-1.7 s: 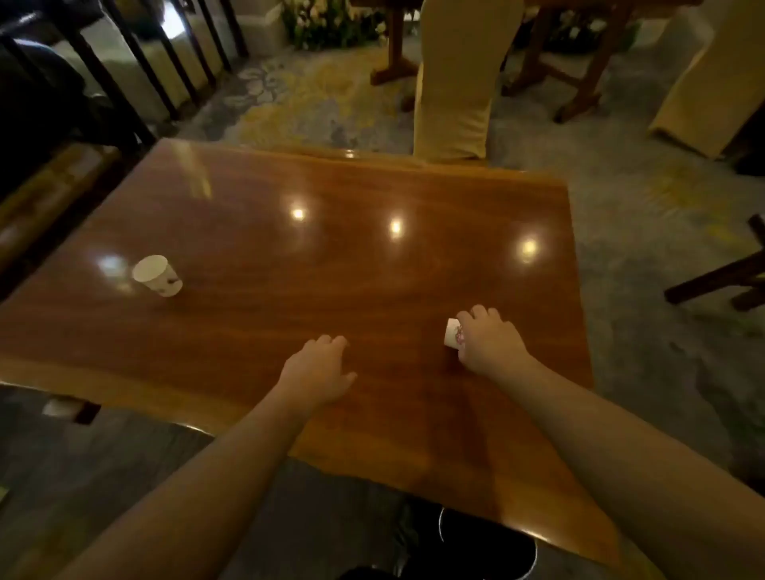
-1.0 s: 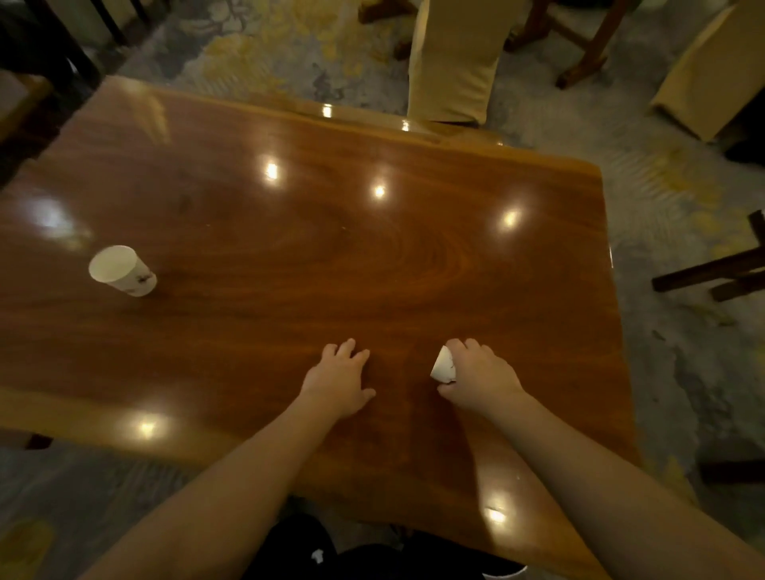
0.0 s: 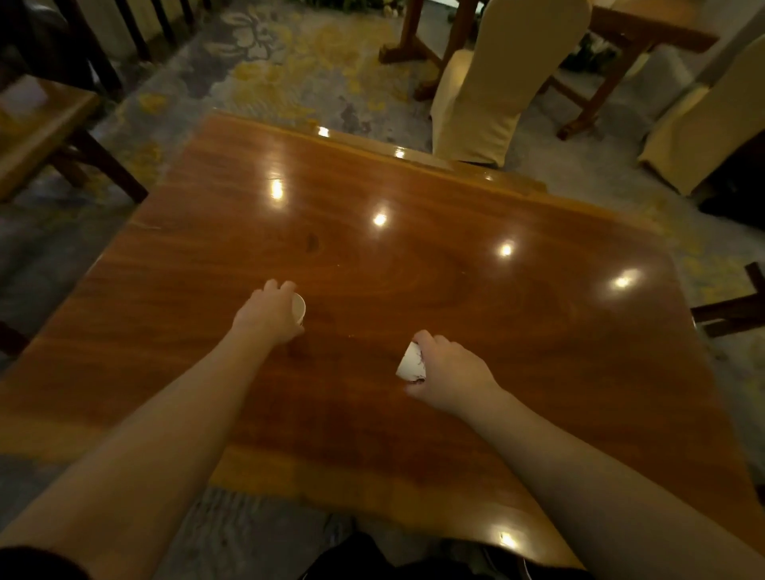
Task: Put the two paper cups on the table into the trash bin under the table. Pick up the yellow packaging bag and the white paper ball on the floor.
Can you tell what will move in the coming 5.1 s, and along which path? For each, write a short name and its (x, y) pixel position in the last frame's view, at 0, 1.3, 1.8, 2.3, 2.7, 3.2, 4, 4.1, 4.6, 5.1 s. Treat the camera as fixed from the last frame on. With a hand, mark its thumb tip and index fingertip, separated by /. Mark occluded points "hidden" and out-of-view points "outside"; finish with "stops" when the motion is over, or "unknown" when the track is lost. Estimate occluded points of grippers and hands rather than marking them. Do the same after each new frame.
white paper cup: (414, 364) outside outside outside outside outside hidden hidden hidden hidden
white paper cup: (294, 310) outside outside outside outside outside hidden hidden hidden hidden
left hand: (303, 331)/(292, 287) outside outside outside outside/(596, 575) outside outside outside outside outside
right hand: (404, 388)/(413, 340) outside/(665, 576) outside outside outside/(637, 574) outside outside outside outside outside

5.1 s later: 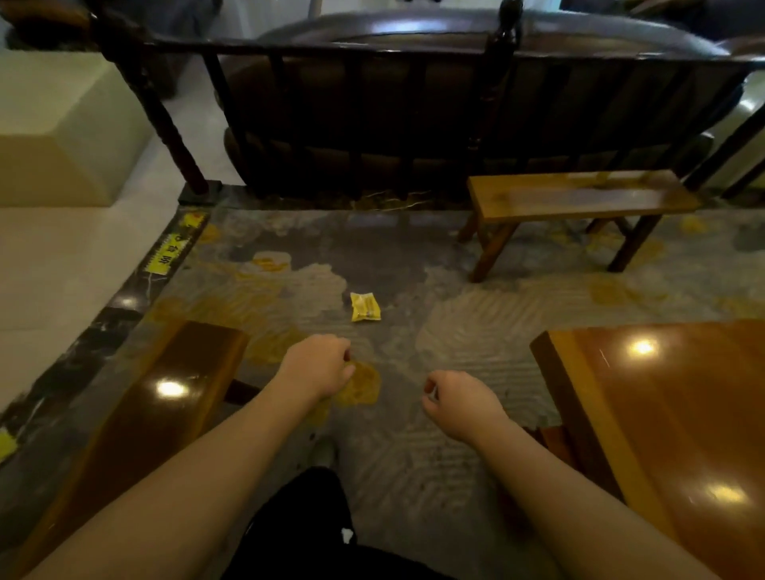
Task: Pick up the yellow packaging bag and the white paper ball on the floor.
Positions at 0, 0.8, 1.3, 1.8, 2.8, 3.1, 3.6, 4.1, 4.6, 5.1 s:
yellow packaging bag: (365, 307) (365, 307) (366, 305) (362, 303) (440, 231) (502, 192) (653, 178) outside outside outside
left hand: (355, 365)/(348, 361) (377, 276)/(374, 276) (371, 313)/(371, 304) (370, 310)/(374, 304) (444, 226)/(441, 228) (507, 187)/(504, 187) (661, 172)/(658, 173) outside outside outside
right hand: (419, 395)/(425, 392) (410, 274)/(413, 278) (415, 316)/(417, 317) (417, 310)/(419, 310) (472, 240)/(477, 242) (534, 211)/(538, 216) (687, 210)/(688, 218) outside outside outside

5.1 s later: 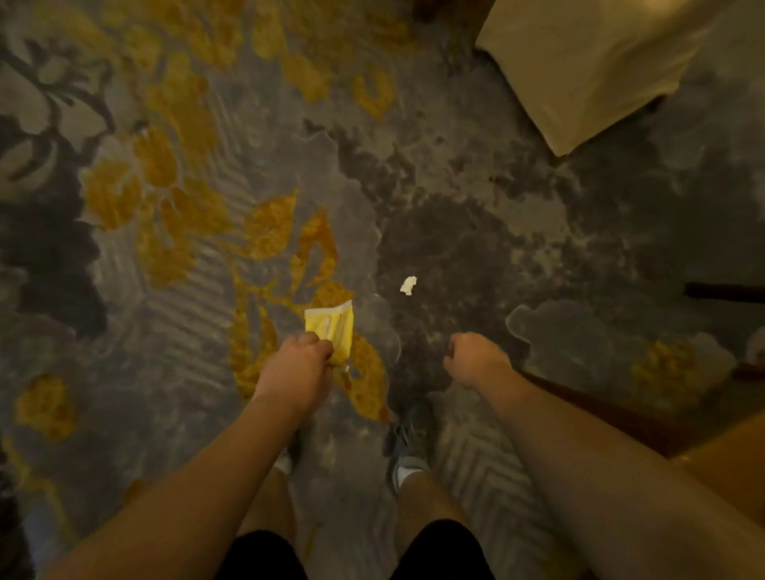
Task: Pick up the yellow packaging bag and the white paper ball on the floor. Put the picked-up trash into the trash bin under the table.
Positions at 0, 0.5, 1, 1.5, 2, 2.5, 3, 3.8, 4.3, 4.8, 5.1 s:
yellow packaging bag: (330, 332) (344, 288) (340, 295) (332, 221) (727, 208) hidden hidden hidden hidden hidden hidden
white paper ball: (409, 285) (411, 285) (389, 309) (407, 290) outside hidden hidden hidden hidden hidden hidden
left hand: (330, 366)/(325, 360) (340, 305)/(342, 298) (332, 313)/(336, 307) (315, 245)/(315, 243) (669, 348)/(652, 296) unknown
right hand: (446, 356)/(451, 353) (402, 299)/(405, 278) (385, 305)/(389, 305) (392, 281)/(395, 275) outside unknown

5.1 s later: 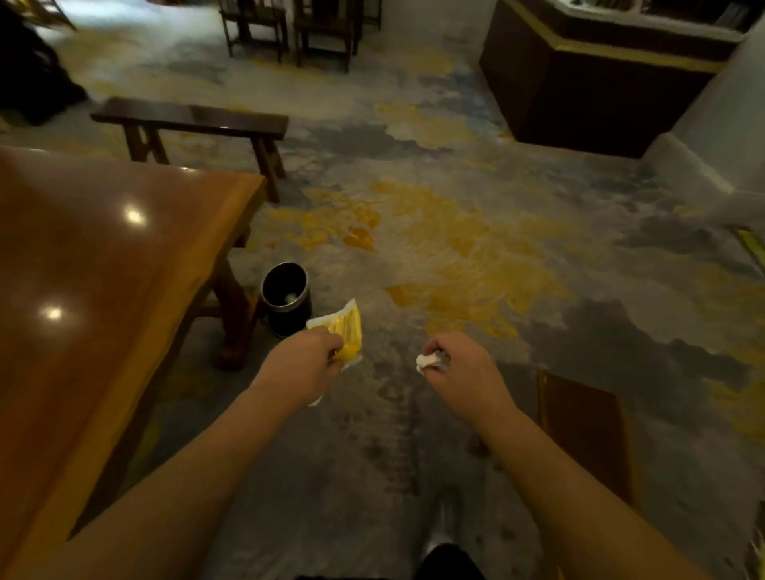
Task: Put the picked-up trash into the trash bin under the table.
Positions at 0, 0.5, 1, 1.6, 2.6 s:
yellow packaging bag: (338, 336) (319, 241) (295, 240) (274, 264) (283, 271)
white paper ball: (428, 361) (396, 229) (341, 223) (303, 250) hidden
left hand: (341, 362)/(331, 363) (332, 255)/(328, 254) (305, 246)/(302, 248) (281, 266)/(278, 269) (292, 271)/(287, 275)
right hand: (424, 365)/(426, 360) (398, 233)/(393, 228) (342, 225)/(341, 222) (303, 250)/(304, 250) (303, 257)/(301, 255)

